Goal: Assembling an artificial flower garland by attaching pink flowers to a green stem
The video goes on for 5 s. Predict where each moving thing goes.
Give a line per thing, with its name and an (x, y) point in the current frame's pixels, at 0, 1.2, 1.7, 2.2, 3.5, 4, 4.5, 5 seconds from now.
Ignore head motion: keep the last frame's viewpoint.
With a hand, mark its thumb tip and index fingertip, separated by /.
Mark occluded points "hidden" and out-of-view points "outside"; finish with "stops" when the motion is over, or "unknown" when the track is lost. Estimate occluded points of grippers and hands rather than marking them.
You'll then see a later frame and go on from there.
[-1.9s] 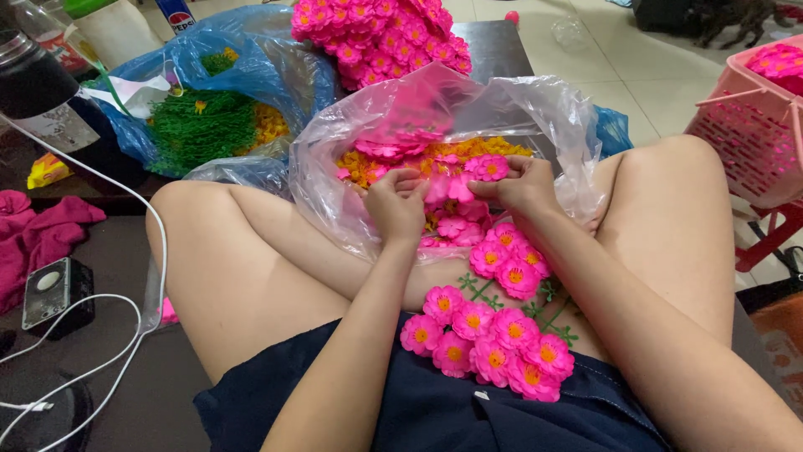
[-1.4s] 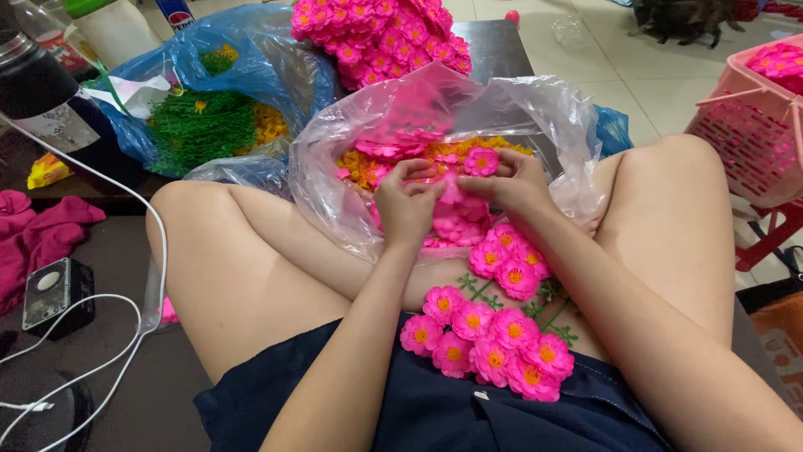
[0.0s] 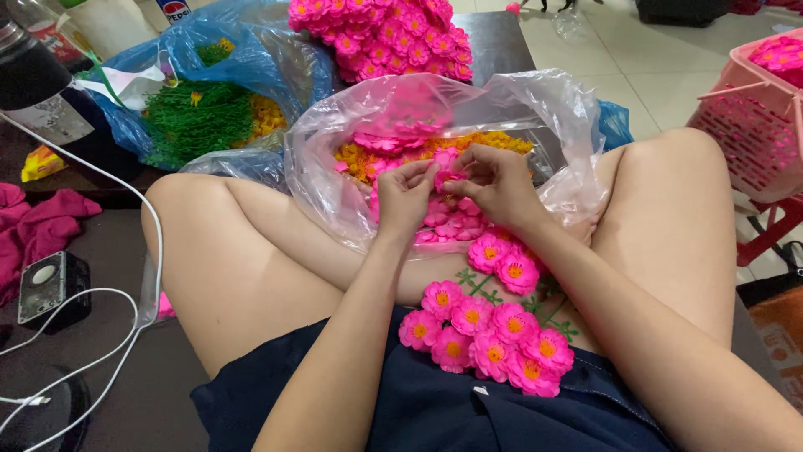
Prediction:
green stem with pink flowers: (494, 316) (494, 316) (494, 316) (494, 316) (337, 207) (289, 193) (247, 152) (256, 171)
left hand: (438, 164)/(438, 158) (442, 174)/(444, 161) (445, 181)/(447, 166) (441, 184)/(438, 152) (319, 151)/(317, 152) (263, 142)/(260, 145) (222, 104)/(222, 110) (238, 120)/(238, 124)
right hand: (444, 186)/(451, 172) (454, 179)/(457, 168) (454, 182)/(458, 169) (448, 184)/(456, 167) (353, 136)/(358, 85) (305, 129)/(315, 90) (263, 82)/(276, 39) (289, 99)/(303, 66)

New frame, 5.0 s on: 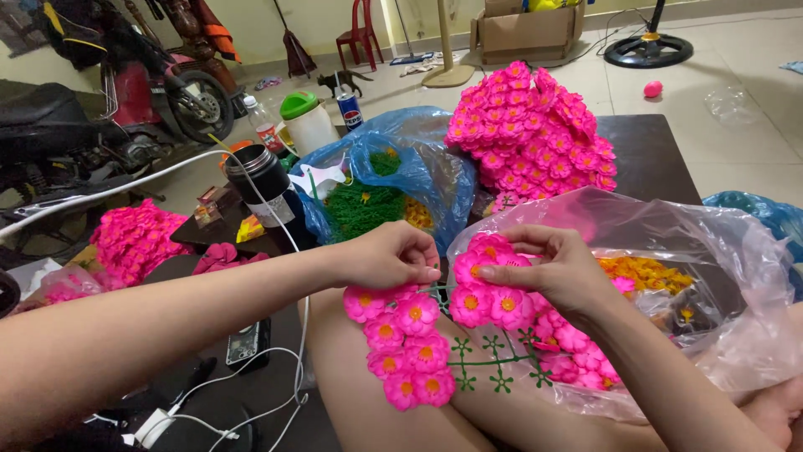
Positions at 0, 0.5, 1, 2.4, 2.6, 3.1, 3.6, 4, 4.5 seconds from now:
green stem with pink flowers: (443, 319) (496, 326) (603, 421) (612, 420) (611, 421) (611, 416) (611, 417) (608, 408) outside
pink flower with yellow center: hidden hidden (630, 343) (596, 367) (594, 367) (591, 363) (589, 365) (592, 358) (634, 408)
left hand: (436, 278)/(434, 278) (484, 285)/(487, 286) (596, 349)/(579, 335) (569, 366)/(582, 344) (569, 364)/(581, 344) (569, 353)/(569, 340) (574, 352)/(574, 344) (566, 347)/(564, 337) (603, 406)/(607, 389)
right hand: (483, 275)/(492, 242) (544, 271)/(554, 248) (606, 346)/(624, 318) (595, 368)/(599, 357) (594, 368)/(598, 358) (593, 371)/(599, 358) (594, 373)/(598, 361) (585, 369)/(599, 346) (649, 306)/(642, 299)

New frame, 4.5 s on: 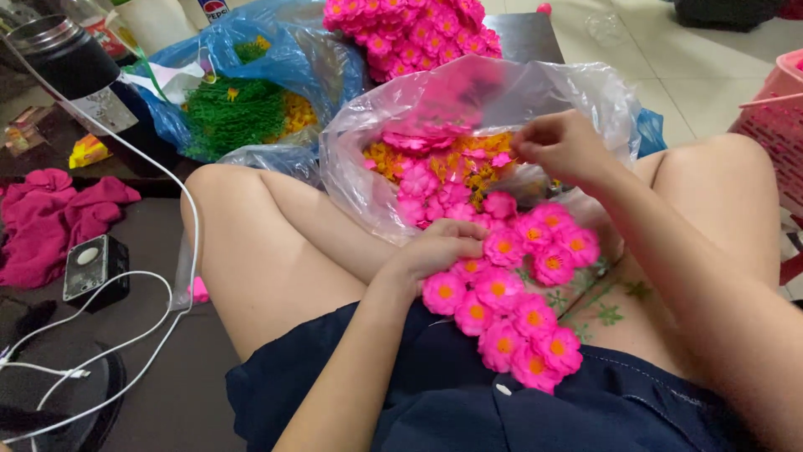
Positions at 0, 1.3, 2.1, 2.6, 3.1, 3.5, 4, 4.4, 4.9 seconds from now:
pink flower with yellow center: (504, 246) (504, 271) stops
left hand: (480, 252)/(485, 240) (447, 192)/(447, 181) (470, 191)/(455, 177) (473, 190)/(473, 182) (476, 186)/(485, 182) (476, 185)/(477, 180) (481, 188)/(484, 184) (476, 185)/(475, 183) (476, 185)/(477, 181)
right hand: (517, 149)/(511, 144) (504, 185)/(505, 179) (480, 198)/(480, 182) (478, 204)/(482, 193) (487, 195)/(490, 187) (483, 195)/(485, 186) (482, 192)/(487, 186) (481, 197)/(485, 188) (487, 191)/(489, 184)

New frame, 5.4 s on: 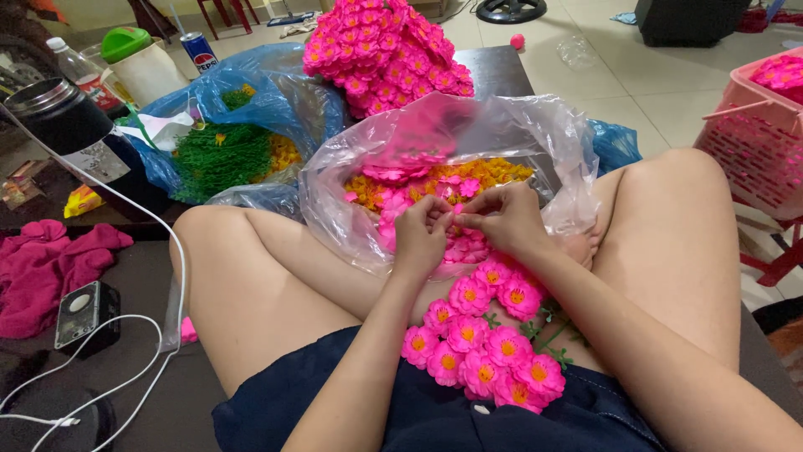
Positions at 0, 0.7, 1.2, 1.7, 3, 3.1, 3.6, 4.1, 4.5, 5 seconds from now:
pink flower with yellow center: (455, 212) (456, 212) (472, 193) (473, 194) (477, 213) (477, 211) (490, 196) (481, 194) (450, 201) (451, 204)
left hand: (449, 213)/(451, 213) (444, 209)/(448, 204) (396, 241)/(394, 233) (453, 239)/(443, 226) (465, 215)/(454, 215) (460, 215)/(448, 215) (438, 222)/(444, 216) (462, 211)/(465, 188) (429, 197)/(427, 190) (447, 198)/(446, 193)
right hand: (458, 220)/(462, 211) (443, 225)/(450, 207) (465, 209)/(473, 195) (469, 209)/(476, 197) (460, 235)/(469, 212) (460, 231)/(469, 211) (465, 206)/(483, 192) (472, 197)/(484, 193) (444, 219)/(445, 193) (445, 222)/(451, 203)

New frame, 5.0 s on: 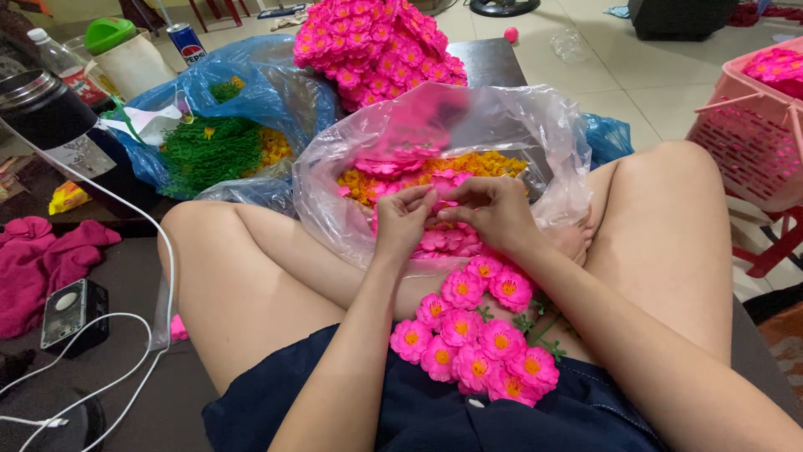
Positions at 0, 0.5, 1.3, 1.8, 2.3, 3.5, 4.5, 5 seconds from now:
pink flower with yellow center: (443, 197) (446, 198) (449, 197) (452, 195) (451, 197) (478, 188) (471, 187) (463, 193)
left hand: (440, 192)/(438, 186) (438, 192)/(438, 186) (444, 196)/(444, 189) (442, 198)/(444, 191) (438, 207)/(438, 190) (435, 223)/(427, 213) (435, 203)/(436, 187) (429, 215)/(449, 191)
right hand: (438, 216)/(443, 196) (440, 215)/(447, 197) (444, 208)/(458, 196) (440, 208)/(465, 189) (445, 212)/(450, 199) (452, 186)/(464, 190) (462, 197)/(473, 193) (457, 212)/(464, 193)

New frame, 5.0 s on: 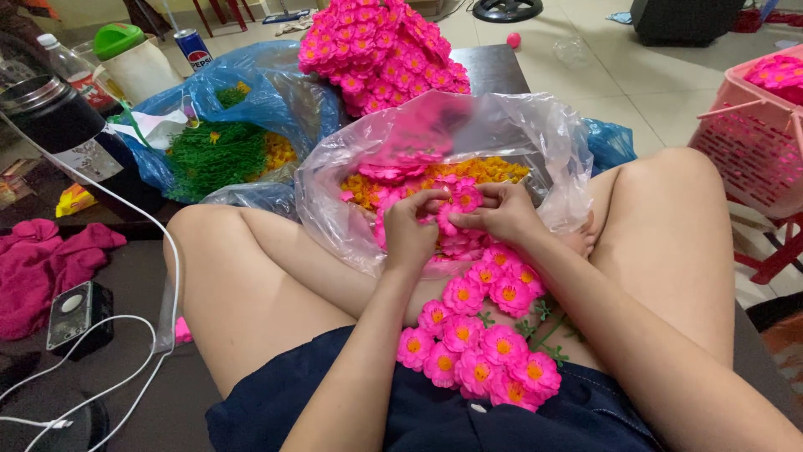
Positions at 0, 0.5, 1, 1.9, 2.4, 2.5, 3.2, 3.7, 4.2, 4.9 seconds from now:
pink flower with yellow center: (465, 198) (473, 202) (499, 179) (479, 193) (447, 197) stops
left hand: (431, 220)/(451, 196) (433, 218)/(443, 211) (418, 210)/(419, 204) (460, 211)/(454, 201) (427, 192)/(425, 188) (429, 191)/(427, 188) (433, 194)/(432, 189) stops
right hand: (459, 218)/(466, 198) (463, 217)/(475, 199) (474, 195)/(495, 171) (461, 202)/(470, 191) (449, 213)/(458, 195) (443, 218)/(450, 200) (446, 212)/(453, 194) (448, 213)/(456, 198) (447, 209)/(452, 198) (444, 210)/(449, 197)

